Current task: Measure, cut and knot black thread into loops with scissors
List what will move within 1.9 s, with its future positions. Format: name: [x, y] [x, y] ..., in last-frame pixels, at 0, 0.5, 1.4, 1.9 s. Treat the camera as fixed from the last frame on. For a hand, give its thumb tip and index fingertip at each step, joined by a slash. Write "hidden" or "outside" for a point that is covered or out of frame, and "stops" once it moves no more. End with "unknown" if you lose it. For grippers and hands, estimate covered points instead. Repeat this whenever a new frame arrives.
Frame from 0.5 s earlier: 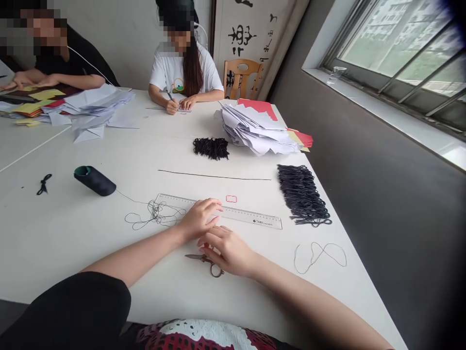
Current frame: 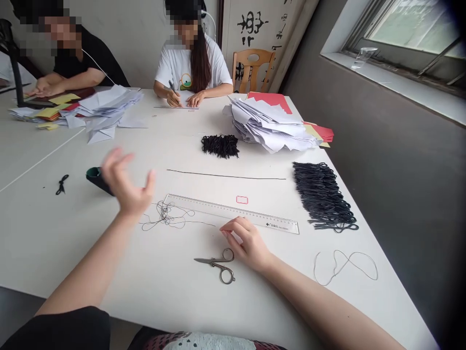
tangled black thread: [164, 215] [165, 215] [171, 234] [202, 197]
left hand: [156, 174]/[136, 157] [120, 166]/[107, 166] unknown
right hand: [229, 231]/[223, 234] [229, 227]/[223, 228] [217, 225]/[216, 228] [279, 181]/[281, 185]

